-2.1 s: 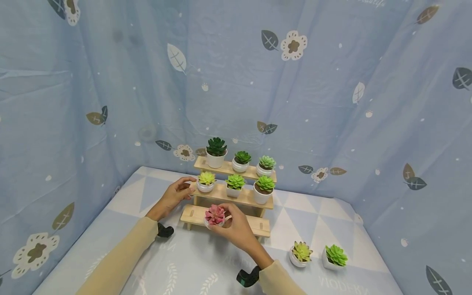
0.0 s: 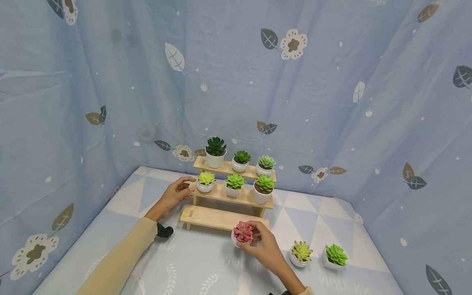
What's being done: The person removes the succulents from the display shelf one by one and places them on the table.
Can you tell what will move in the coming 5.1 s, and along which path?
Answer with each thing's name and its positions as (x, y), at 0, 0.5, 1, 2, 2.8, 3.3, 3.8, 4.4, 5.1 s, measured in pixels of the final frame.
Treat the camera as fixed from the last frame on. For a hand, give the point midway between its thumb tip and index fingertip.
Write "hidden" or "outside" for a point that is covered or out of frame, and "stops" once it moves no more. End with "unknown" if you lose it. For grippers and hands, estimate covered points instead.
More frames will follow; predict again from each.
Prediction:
pink succulent in white pot: (243, 234) (253, 241) (261, 247) (269, 251) stops
right hand: (238, 233) (248, 241) (257, 246) (263, 251) (265, 248) (269, 237) (272, 219) (269, 201) (261, 192)

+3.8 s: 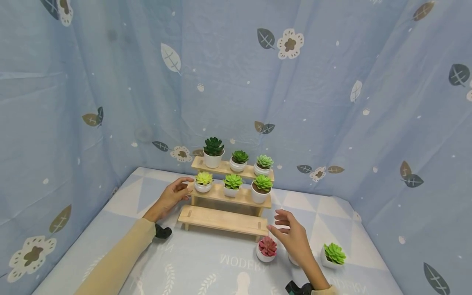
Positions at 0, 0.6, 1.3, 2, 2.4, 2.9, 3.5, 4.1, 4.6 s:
green succulent in round white pot: (261, 188) (261, 188) (262, 189) (262, 189) (262, 190) (261, 193) (256, 202) (251, 208) (245, 215)
right hand: (270, 218) (267, 201) (259, 192) (259, 187) (260, 189) (258, 193) (253, 200) (248, 207) (242, 214)

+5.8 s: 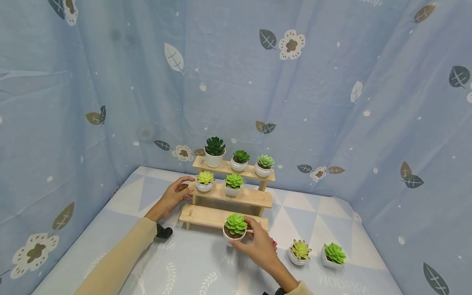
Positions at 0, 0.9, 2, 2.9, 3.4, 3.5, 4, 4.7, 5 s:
green succulent in round white pot: (235, 228) (232, 235) (232, 239) stops
right hand: (232, 228) (228, 236) (229, 239) (229, 242) (231, 238) (232, 234) (240, 213) (240, 192) (239, 188)

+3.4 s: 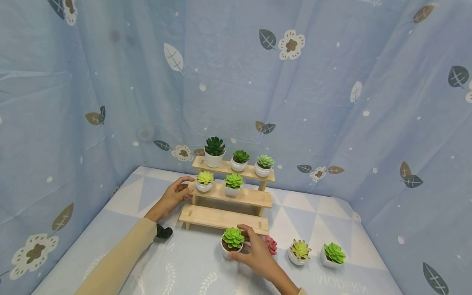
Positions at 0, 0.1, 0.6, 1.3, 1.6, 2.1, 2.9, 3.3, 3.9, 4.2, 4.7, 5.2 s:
green succulent in square white pot: (234, 184) (234, 184) (234, 184) (234, 184) (234, 184) (233, 184) (232, 184) (232, 186) (229, 189) (226, 191) (222, 195) (216, 200)
right hand: (231, 238) (232, 234) (240, 213) (240, 192) (239, 188) (235, 185) (232, 184) (231, 185) (227, 189) (225, 191) (221, 195) (215, 202)

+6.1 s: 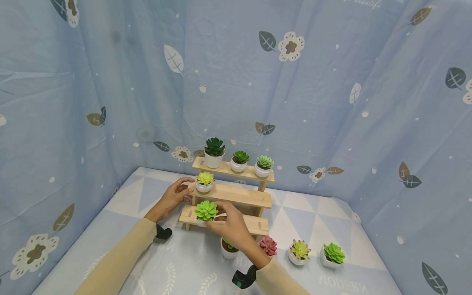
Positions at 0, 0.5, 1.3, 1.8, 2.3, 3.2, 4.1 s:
green succulent in square white pot: (206, 213) (200, 219) (193, 228) (189, 233) (191, 235) (189, 239) (190, 240)
right hand: (204, 214) (199, 220) (191, 229) (187, 235) (189, 236) (187, 240) (193, 221)

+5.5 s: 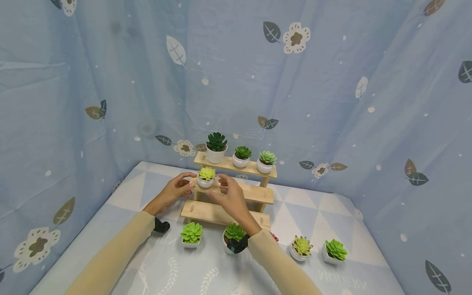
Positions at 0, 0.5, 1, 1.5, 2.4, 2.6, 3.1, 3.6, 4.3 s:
yellow-green succulent in ribbed white pot: (206, 177) (207, 177) (207, 178) (207, 177) (211, 180) (214, 181) (221, 185) (229, 193) (244, 200)
right hand: (210, 183) (207, 177) (203, 176) (203, 177) (208, 179) (212, 181) (218, 184) (226, 192) (241, 199)

